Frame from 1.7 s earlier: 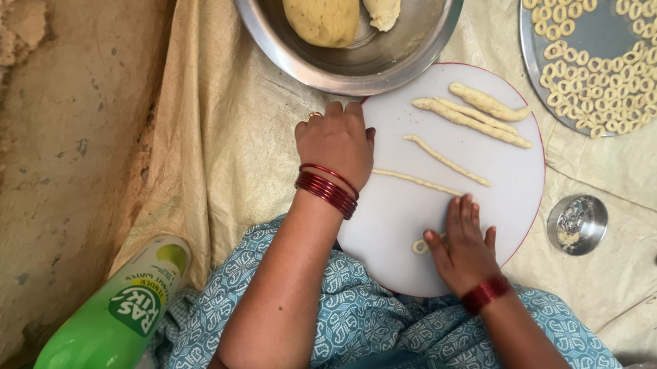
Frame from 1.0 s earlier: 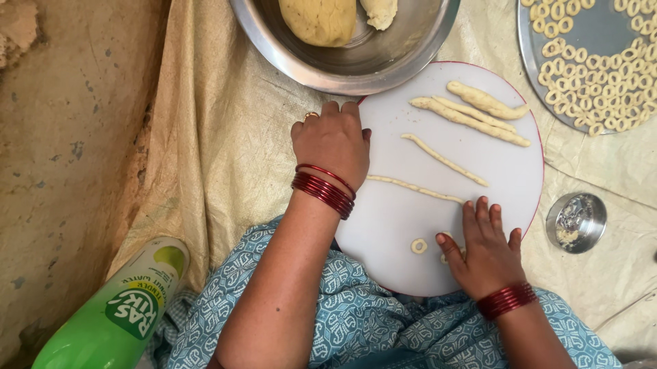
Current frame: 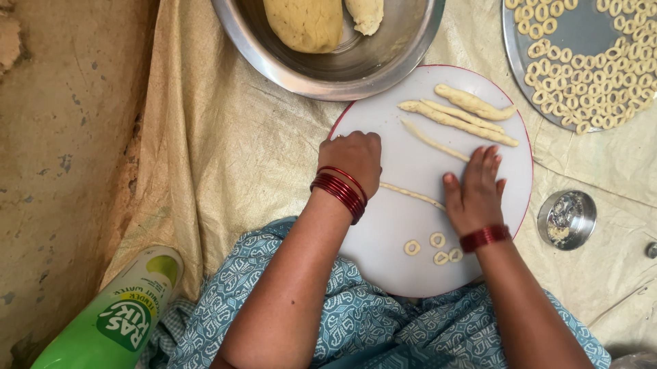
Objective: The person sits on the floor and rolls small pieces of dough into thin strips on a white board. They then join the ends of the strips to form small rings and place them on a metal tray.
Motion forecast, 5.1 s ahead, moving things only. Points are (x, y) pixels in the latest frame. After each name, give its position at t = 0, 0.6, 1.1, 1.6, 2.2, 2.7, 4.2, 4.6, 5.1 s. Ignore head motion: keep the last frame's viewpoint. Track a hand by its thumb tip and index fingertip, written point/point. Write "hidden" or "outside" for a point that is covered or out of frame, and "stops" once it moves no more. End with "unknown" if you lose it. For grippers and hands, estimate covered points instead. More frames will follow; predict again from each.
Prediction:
long thin dough strip: (443, 148) (432, 161) (432, 170) (437, 162) (438, 157) (432, 160) (431, 153) (422, 165) (423, 165)
left hand: (373, 165)/(366, 154) (371, 158)/(359, 146) (373, 158)/(359, 145) (372, 153)/(357, 138) (376, 154)/(358, 136) (376, 151)/(356, 136) (364, 146)/(353, 135) (363, 146)/(350, 135) (367, 150)/(349, 135)
right hand: (444, 182)/(481, 157) (429, 197)/(459, 166) (421, 199)/(446, 167) (414, 184)/(451, 151) (403, 179)/(444, 146) (391, 174)/(428, 140) (371, 168)/(395, 123) (364, 195)/(391, 149) (362, 201)/(388, 155)

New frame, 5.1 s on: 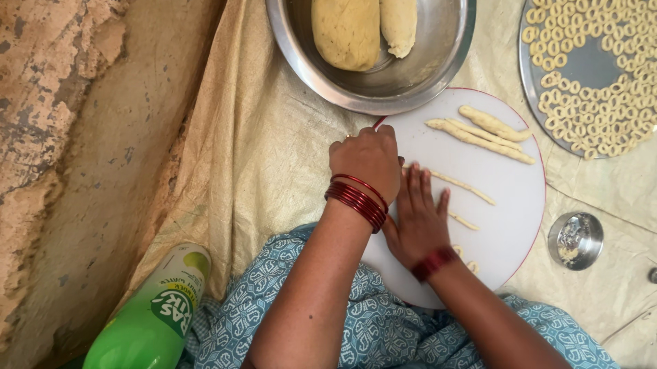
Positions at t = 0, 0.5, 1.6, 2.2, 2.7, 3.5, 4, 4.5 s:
long thin dough strip: (446, 178) (446, 155) (442, 177) (444, 179) (447, 161) (449, 154) (438, 182) (448, 156)
right hand: (385, 210)/(411, 167) (403, 179)/(442, 146) (425, 206)/(453, 176) (436, 211)/(467, 182) (441, 195)/(478, 166) (469, 194)/(506, 172) (463, 235)/(496, 208) (473, 202)/(510, 182)

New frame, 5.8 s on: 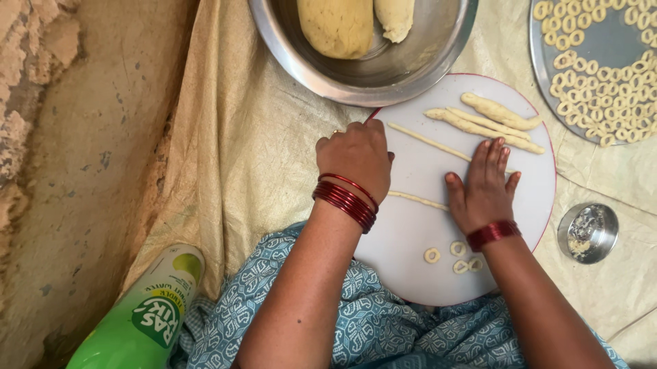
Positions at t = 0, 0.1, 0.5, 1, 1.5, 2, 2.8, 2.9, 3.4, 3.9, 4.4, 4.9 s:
long thin dough strip: (452, 152) (453, 152) (446, 167) (448, 169) (443, 161) (449, 162) stops
thin wavy dough strip: (424, 201) (424, 201) (424, 201) (424, 201) (424, 201) (424, 201) (426, 229) (427, 232) (442, 257) (460, 226) stops
short piece of dough strip: hidden hidden hidden hidden hidden hidden (384, 248) (386, 251) (404, 271) (471, 304) (474, 286) (484, 311)
left hand: (389, 155)/(369, 139) (389, 156)/(368, 137) (390, 153)/(369, 135) (385, 154)/(363, 139) (364, 153)/(356, 139) (372, 199)/(371, 180) (401, 228)/(395, 237) (406, 235)/(394, 243) (421, 254)/(418, 255) (463, 275)/(465, 250) (462, 268)/(461, 243) (474, 313)/(477, 293)
right hand: (448, 186)/(486, 156) (445, 184)/(486, 154) (419, 191)/(451, 155) (403, 190)/(438, 153) (424, 199)/(455, 158) (481, 260)/(503, 227) (431, 254)/(435, 230) (419, 256)/(424, 232) (448, 256)/(450, 239) (481, 335)/(507, 296) (489, 319)/(494, 297) (501, 319)/(494, 299)

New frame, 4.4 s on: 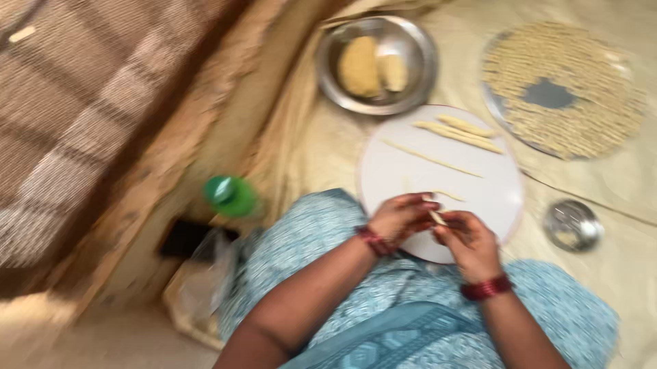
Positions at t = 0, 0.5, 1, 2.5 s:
left hand: (426, 206)/(431, 198) (422, 214)/(429, 209) (430, 223)/(433, 214) (427, 225)/(434, 219)
right hand: (447, 233)/(449, 219) (452, 229)/(447, 218) (462, 232)/(461, 222) (444, 236)/(458, 205)

